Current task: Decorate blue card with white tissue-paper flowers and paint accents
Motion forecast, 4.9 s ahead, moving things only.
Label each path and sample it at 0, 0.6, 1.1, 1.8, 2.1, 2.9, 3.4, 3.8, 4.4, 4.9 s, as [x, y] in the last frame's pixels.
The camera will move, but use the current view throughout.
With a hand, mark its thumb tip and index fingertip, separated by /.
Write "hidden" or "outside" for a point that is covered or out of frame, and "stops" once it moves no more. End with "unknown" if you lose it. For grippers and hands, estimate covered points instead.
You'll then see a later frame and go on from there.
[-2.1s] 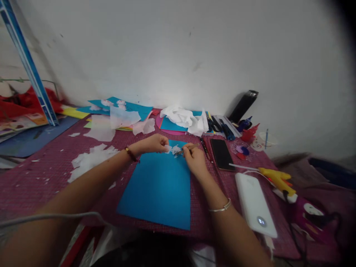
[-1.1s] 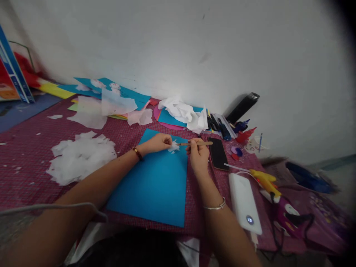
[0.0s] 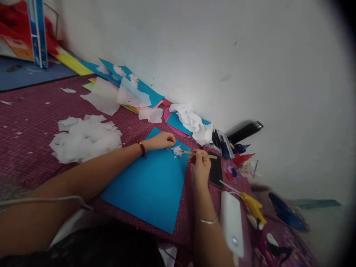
small white tissue piece: hidden hidden hidden [148, 135] [181, 150] [179, 147] [180, 150] [177, 150] [181, 155] [177, 151]
left hand: [173, 145]/[174, 145] [128, 122]/[129, 123] [107, 134]/[111, 136] [144, 140]/[140, 134] [178, 151]/[176, 146] [179, 147]/[177, 143] [179, 151]/[176, 151] [176, 149]/[174, 149] [181, 153]/[180, 153] [179, 146]/[179, 143]

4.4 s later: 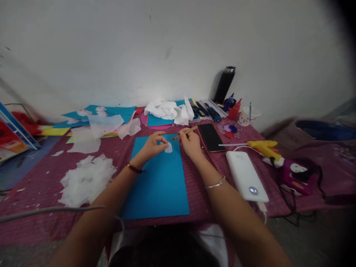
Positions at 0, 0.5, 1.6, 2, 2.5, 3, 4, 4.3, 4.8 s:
small white tissue piece: hidden hidden hidden hidden [118, 148] [170, 130] [166, 144] [165, 143] hidden
left hand: [167, 146]/[166, 146] [164, 141]/[163, 138] [110, 156]/[113, 156] [108, 165]/[114, 164] [119, 149]/[119, 149] [168, 131]/[168, 132] [166, 141]/[168, 142] [160, 139]/[162, 135] [157, 144]/[158, 144]
right hand: [181, 132]/[179, 135] [175, 137]/[173, 140] [179, 134]/[179, 136] [179, 134]/[179, 137] [180, 134]/[180, 136] [187, 129]/[184, 132] [181, 131]/[179, 134] stops

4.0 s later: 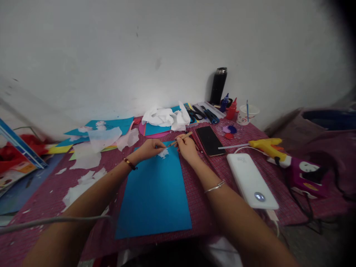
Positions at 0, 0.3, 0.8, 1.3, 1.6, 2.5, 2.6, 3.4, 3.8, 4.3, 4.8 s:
left hand: [164, 150]/[166, 150] [158, 148]/[160, 143] [155, 153]/[156, 152] [158, 157]/[157, 148] [152, 160]/[157, 147] [119, 157]/[121, 154] [123, 164]/[126, 161] [161, 148]/[163, 150] [166, 155]/[168, 151] [161, 156]/[163, 156] [161, 155]/[164, 153]
right hand: [178, 138]/[176, 141] [176, 139]/[174, 142] [177, 138]/[175, 141] [175, 141]/[174, 143] [174, 141]/[173, 144] [172, 143]/[172, 146] [172, 143]/[171, 146] [179, 137]/[180, 140] [180, 137]/[180, 140] [179, 138]/[179, 142] [175, 142]/[174, 145]

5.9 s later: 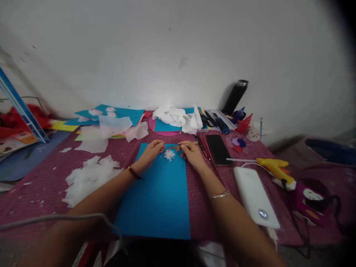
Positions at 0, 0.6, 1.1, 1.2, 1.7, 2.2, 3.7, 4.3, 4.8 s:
thin wooden stick: [184, 145] [185, 144] [187, 146] [186, 145] [187, 144] [198, 144] [189, 147] stops
small white tissue piece: hidden hidden hidden hidden [120, 157] [178, 164] hidden hidden hidden
left hand: [164, 144]/[164, 146] [165, 150]/[169, 150] [119, 164]/[128, 162] [110, 169]/[122, 164] [120, 155]/[119, 157] [176, 162]/[176, 163] [161, 154]/[164, 154] stops
right hand: [181, 145]/[179, 145] [183, 144]/[182, 144] [182, 145]/[181, 144] [182, 144]/[181, 144] [184, 143]/[183, 144] [193, 140]/[192, 144] [185, 145]/[184, 148] [189, 143]/[189, 147] [184, 146]/[183, 149]

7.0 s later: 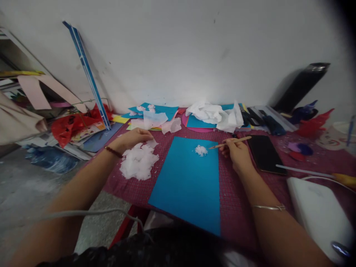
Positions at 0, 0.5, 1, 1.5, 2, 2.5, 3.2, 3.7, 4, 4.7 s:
thin wooden stick: [229, 142] [229, 143] [222, 144] [220, 144] [219, 144] [221, 143] [221, 145] [229, 144] [228, 145] [225, 145]
small white tissue piece: hidden [190, 153] [193, 143] [194, 144] [197, 145] [202, 150] hidden hidden hidden hidden
right hand: [225, 139]/[225, 143] [225, 140]/[223, 143] [216, 143]/[214, 145] [215, 142]/[213, 145] [215, 141]/[214, 144] [216, 140]/[216, 144] [216, 142]/[215, 145] [223, 140]/[222, 144] [222, 141]/[223, 144] [219, 141]/[219, 145]

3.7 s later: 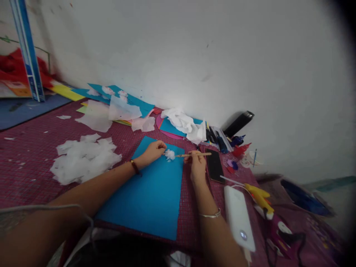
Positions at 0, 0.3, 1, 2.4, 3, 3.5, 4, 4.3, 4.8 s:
small white tissue piece: hidden hidden hidden [166, 149] [171, 157] [171, 156] hidden hidden hidden
left hand: [163, 151]/[165, 149] [134, 130]/[135, 130] [113, 148]/[107, 147] [167, 148]/[164, 149] [170, 157]/[170, 156] [172, 154]/[169, 156] [166, 149]/[167, 151] [166, 150]/[167, 151] [110, 125]/[110, 126]

